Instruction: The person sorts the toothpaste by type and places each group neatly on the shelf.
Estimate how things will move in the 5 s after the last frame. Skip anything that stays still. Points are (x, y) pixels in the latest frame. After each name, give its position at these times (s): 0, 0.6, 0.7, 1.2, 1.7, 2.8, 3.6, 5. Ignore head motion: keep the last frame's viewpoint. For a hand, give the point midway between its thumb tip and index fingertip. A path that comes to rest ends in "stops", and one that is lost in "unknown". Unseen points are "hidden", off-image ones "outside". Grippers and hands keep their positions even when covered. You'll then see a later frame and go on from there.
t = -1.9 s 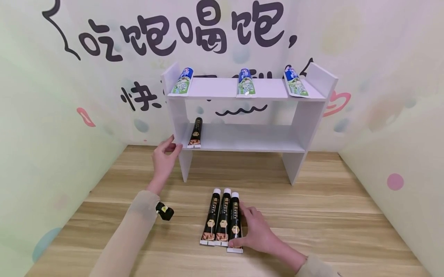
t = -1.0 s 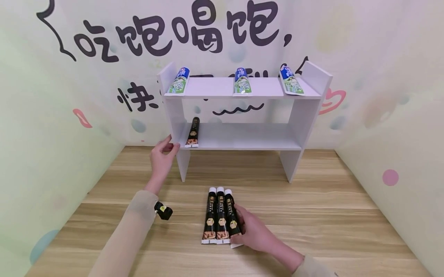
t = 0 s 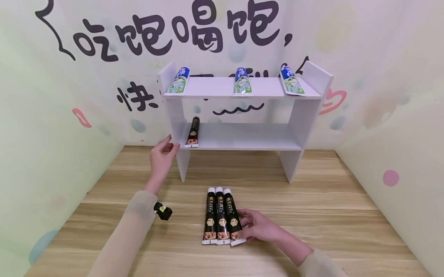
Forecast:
black toothpaste tube: (232, 216) (231, 210) (231, 208) (233, 192) (236, 173) (233, 143) (229, 126) (219, 126)
right hand: (236, 221) (234, 220) (234, 219) (235, 207) (238, 188) (235, 157) (230, 139) (221, 134)

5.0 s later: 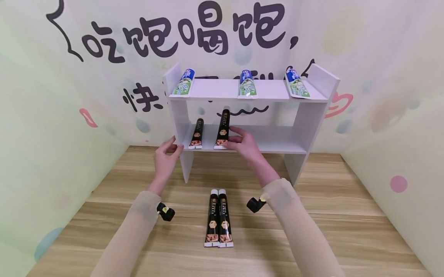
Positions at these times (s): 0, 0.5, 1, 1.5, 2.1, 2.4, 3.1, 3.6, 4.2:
right hand: (225, 136) (229, 137) (225, 140) (225, 143) (226, 144) (226, 144) (227, 144) (228, 146) (231, 158)

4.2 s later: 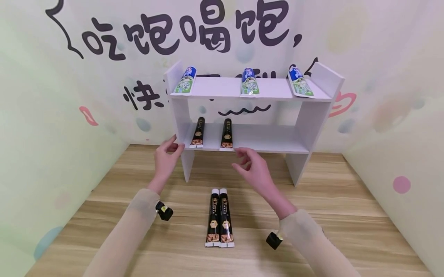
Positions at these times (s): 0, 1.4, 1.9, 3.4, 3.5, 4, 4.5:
right hand: (233, 158) (232, 185) (229, 195) (226, 211) (227, 212) (224, 213) (229, 215)

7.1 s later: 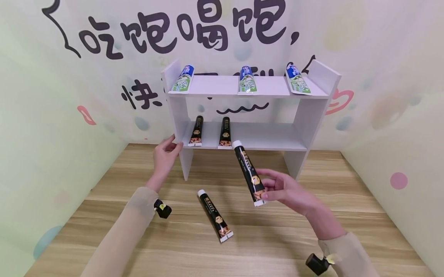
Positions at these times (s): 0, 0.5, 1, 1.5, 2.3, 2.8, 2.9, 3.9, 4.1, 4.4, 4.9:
black toothpaste tube: (249, 172) (257, 145) (258, 134) (259, 129) (257, 128) (254, 130) stops
right hand: (257, 185) (262, 155) (263, 145) (263, 139) (260, 134) (258, 134) (258, 134) (254, 140) (254, 141) (256, 142) (258, 142)

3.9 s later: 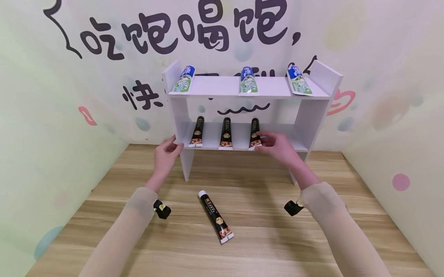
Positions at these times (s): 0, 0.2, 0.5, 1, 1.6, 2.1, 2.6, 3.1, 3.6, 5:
right hand: (254, 141) (255, 142) (257, 142) (259, 143) (260, 144) (261, 144) (253, 153) (239, 167) (229, 182) (219, 211)

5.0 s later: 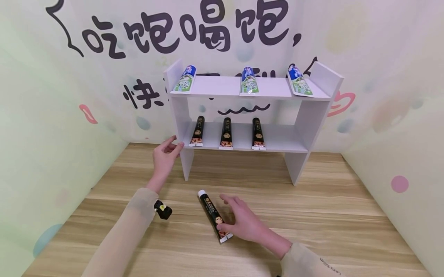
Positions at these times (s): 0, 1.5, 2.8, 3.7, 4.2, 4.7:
black toothpaste tube: (214, 215) (212, 215) (222, 197) (254, 159) (273, 148) (285, 135)
right hand: (218, 210) (219, 218) (232, 209) (260, 176) (275, 163) (286, 150)

